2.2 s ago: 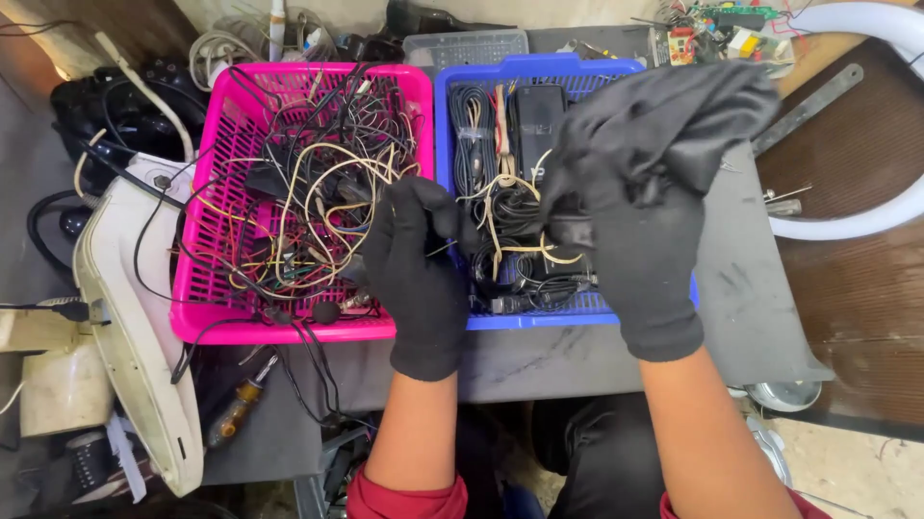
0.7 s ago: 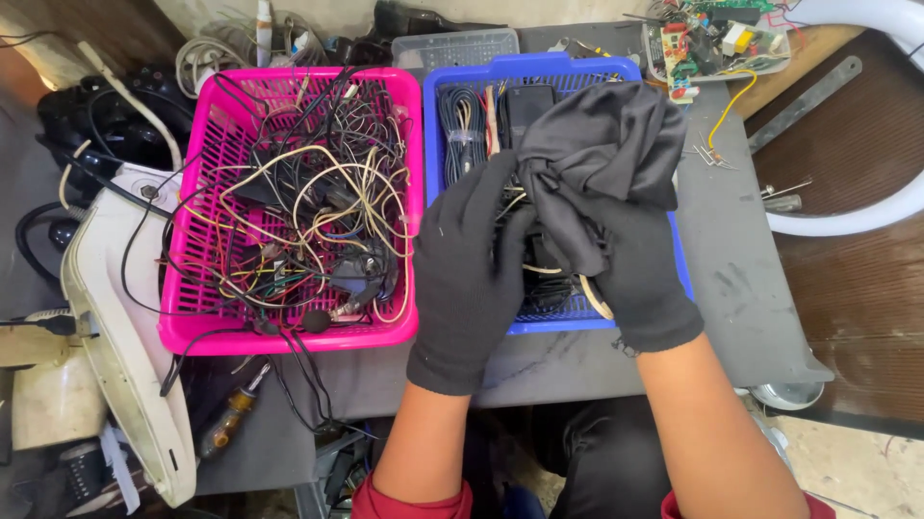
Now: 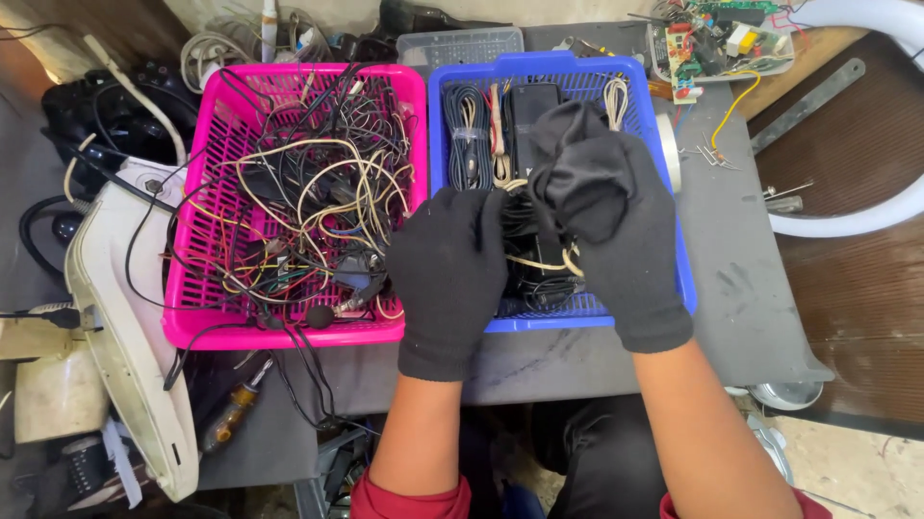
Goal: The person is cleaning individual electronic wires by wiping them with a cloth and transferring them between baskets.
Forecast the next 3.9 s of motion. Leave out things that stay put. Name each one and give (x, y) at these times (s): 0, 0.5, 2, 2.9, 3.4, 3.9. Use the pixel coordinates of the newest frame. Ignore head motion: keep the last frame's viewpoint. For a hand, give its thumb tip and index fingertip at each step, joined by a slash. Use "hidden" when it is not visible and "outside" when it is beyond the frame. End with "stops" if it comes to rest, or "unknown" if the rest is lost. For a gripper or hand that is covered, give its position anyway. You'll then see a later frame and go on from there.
dark grey cloth: (580, 173) (477, 212) (593, 174) (564, 175) (488, 198) (544, 179)
cream cable with plugs: (567, 259) (631, 237) (524, 183) (524, 195) (607, 196) (505, 182)
left hand: (503, 196)/(486, 215) (501, 206)/(493, 182) (499, 197)/(500, 197) (514, 199)/(511, 202) (500, 205)/(486, 212) (517, 198)/(500, 214)
right hand: (641, 155)/(637, 120) (465, 242)/(496, 149) (626, 167)/(616, 128) (605, 192)/(567, 129) (513, 206)/(506, 156) (586, 187)/(557, 135)

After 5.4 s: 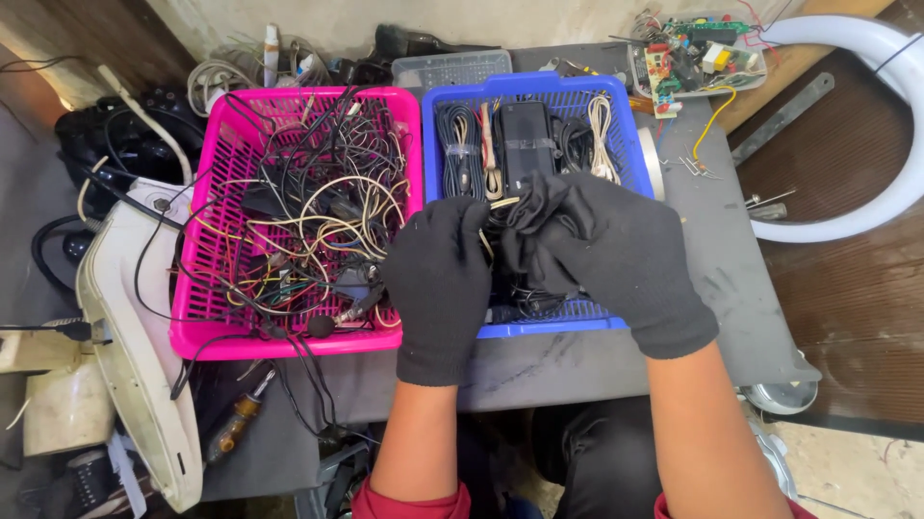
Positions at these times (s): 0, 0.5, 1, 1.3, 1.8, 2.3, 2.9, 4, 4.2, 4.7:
dark grey cloth: (546, 228) (491, 226) (546, 219) (557, 209) (548, 223) (536, 231) (600, 196) (557, 214) (499, 232) (572, 197)
cream cable with plugs: (505, 203) (604, 209) (629, 185) (639, 175) (634, 185) (626, 194) (520, 211) (631, 177) (617, 205) (542, 247)
left hand: (479, 203)/(476, 213) (490, 219)/(489, 223) (502, 225)/(492, 228) (504, 221)/(485, 229) (498, 234)/(487, 230) (492, 224)/(485, 237) (494, 218)/(477, 230) (502, 237)/(480, 245) (499, 245)/(482, 230) (523, 254)/(510, 252)
right hand: (549, 228)/(561, 191) (460, 289)/(506, 167) (545, 229)/(536, 231) (560, 208)/(547, 212) (575, 175)/(599, 172) (537, 246)/(547, 235) (577, 211)/(586, 162) (543, 210)/(588, 172) (501, 243)/(530, 201) (539, 212)/(555, 233)

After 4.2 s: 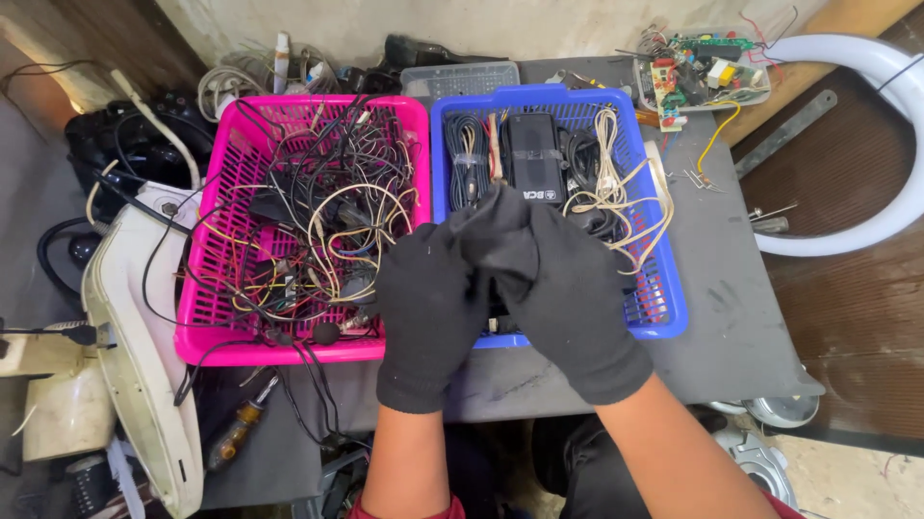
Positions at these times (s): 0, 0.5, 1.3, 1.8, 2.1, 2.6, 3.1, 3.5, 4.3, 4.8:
dark grey cloth: (497, 239) (569, 205) (631, 190) (534, 241) (554, 230) (556, 235) (545, 258) (517, 259) (544, 260) (540, 256)
cream cable with plugs: (614, 213) (540, 254) (545, 231) (598, 204) (608, 198) (517, 248) (591, 204) (592, 208) (591, 204) (593, 199)
left hand: (497, 252)/(481, 238) (521, 261)/(508, 259) (493, 246)/(493, 245) (471, 242)/(503, 218) (484, 248)/(511, 225) (495, 241)/(487, 252) (485, 233)/(479, 249) (483, 241)/(477, 249) (457, 220)/(453, 233) (445, 215)/(448, 224)
right hand: (498, 250)/(528, 208) (537, 220)/(553, 240) (575, 198)/(595, 184) (523, 255)/(528, 236) (531, 254)/(530, 236) (532, 246)/(522, 232) (522, 273)/(522, 257) (509, 255)/(516, 246) (537, 263)/(546, 249) (524, 267)/(536, 254)

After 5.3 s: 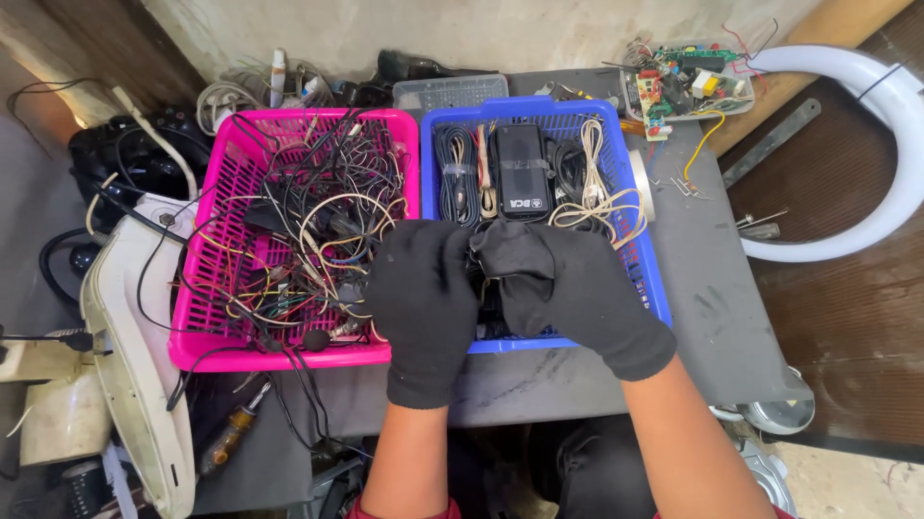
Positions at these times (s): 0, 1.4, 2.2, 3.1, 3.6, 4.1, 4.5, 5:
dark grey cloth: (517, 271) (512, 264) (545, 262) (524, 262) (519, 267) (554, 253) (517, 267) (547, 260)
cream cable with plugs: (585, 215) (588, 215) (592, 213) (592, 219) (585, 218) (501, 245) (579, 217) (495, 246)
left hand: (457, 229)/(459, 233) (478, 237)/(472, 249) (461, 229)/(455, 238) (485, 241)/(481, 248) (480, 236)/(478, 247) (492, 252)/(482, 252) (486, 260)/(466, 267) (480, 255)/(479, 247)
right hand: (509, 271)/(522, 265) (504, 266)/(521, 246) (545, 268)/(551, 226) (506, 278)/(507, 254) (519, 282)/(527, 267) (541, 261)/(551, 238) (499, 292)/(512, 246) (538, 249)/(541, 238)

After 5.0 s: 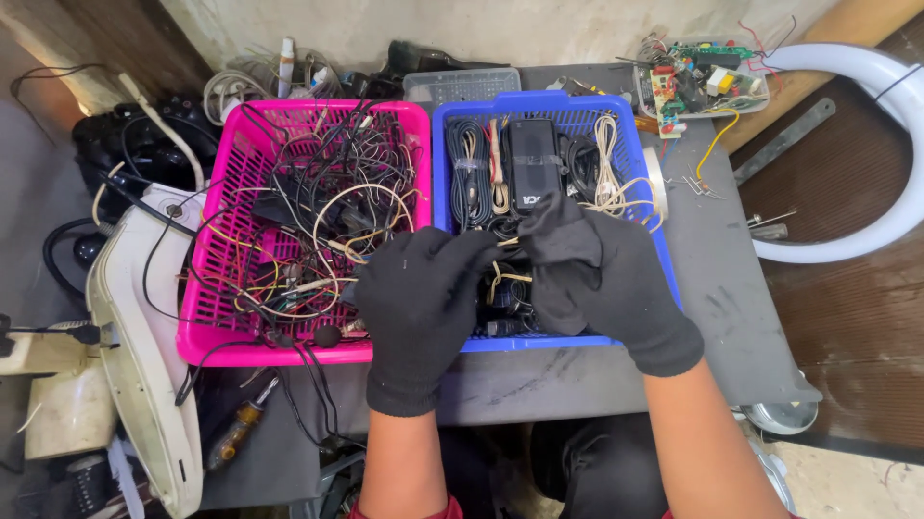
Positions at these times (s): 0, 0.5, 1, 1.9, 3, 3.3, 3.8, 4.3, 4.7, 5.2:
dark grey cloth: (560, 257) (532, 265) (518, 269) (553, 272) (564, 260) (597, 235) (565, 251) (524, 288) (531, 299) (548, 279)
cream cable with plugs: (508, 242) (485, 244) (481, 235) (488, 235) (514, 240) (526, 219) (515, 227) (479, 260) (477, 275) (498, 257)
left hand: (494, 251)/(493, 243) (484, 239)/(476, 242) (484, 237)/(472, 249) (511, 251)/(497, 252) (483, 245)/(476, 234) (545, 272)/(537, 264) (496, 238)/(489, 207) (451, 226)/(447, 239) (449, 229)/(450, 250) (460, 237)/(457, 231)
right hand: (551, 246)/(554, 234) (520, 277)/(535, 256) (495, 274)/(512, 267) (506, 289)/(527, 257) (491, 291)/(512, 261) (490, 288)/(510, 258) (485, 294)/(503, 265) (482, 307)/(500, 278) (486, 316)/(503, 289) (492, 313)/(508, 287)

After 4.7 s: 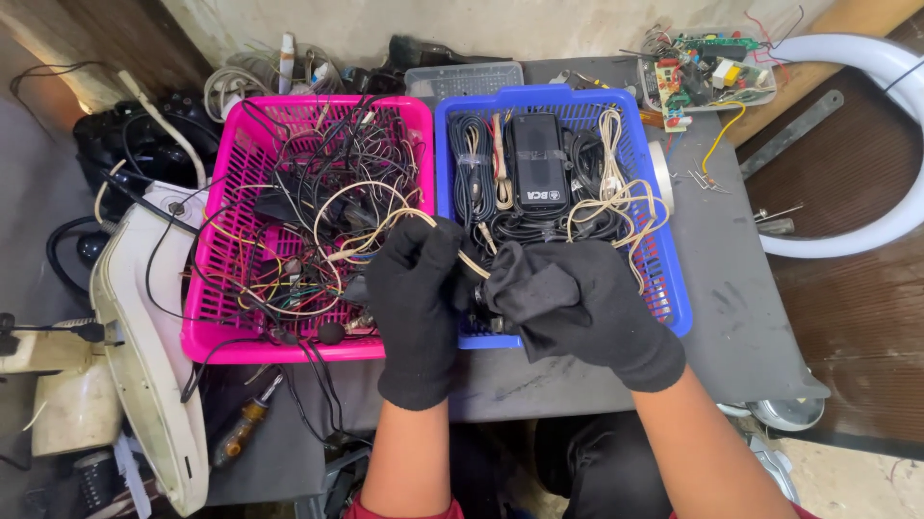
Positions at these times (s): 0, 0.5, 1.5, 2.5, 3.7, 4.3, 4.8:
dark grey cloth: (534, 294) (552, 274) (517, 310) (509, 305) (551, 286) stops
cream cable with plugs: (479, 270) (500, 252) (492, 248) (466, 274) (493, 267) stops
left hand: (451, 224)/(453, 244) (463, 232)/(460, 225) (465, 237)/(460, 255) (437, 212)/(433, 215) (367, 224)/(377, 216) (355, 228)/(368, 227) (350, 232)/(350, 217)
right hand: (489, 311)/(506, 284) (495, 308)/(511, 282) (490, 315)/(507, 293) (486, 326)/(502, 307) (533, 293)/(553, 300) (537, 292)/(551, 293) (537, 294)/(548, 293)

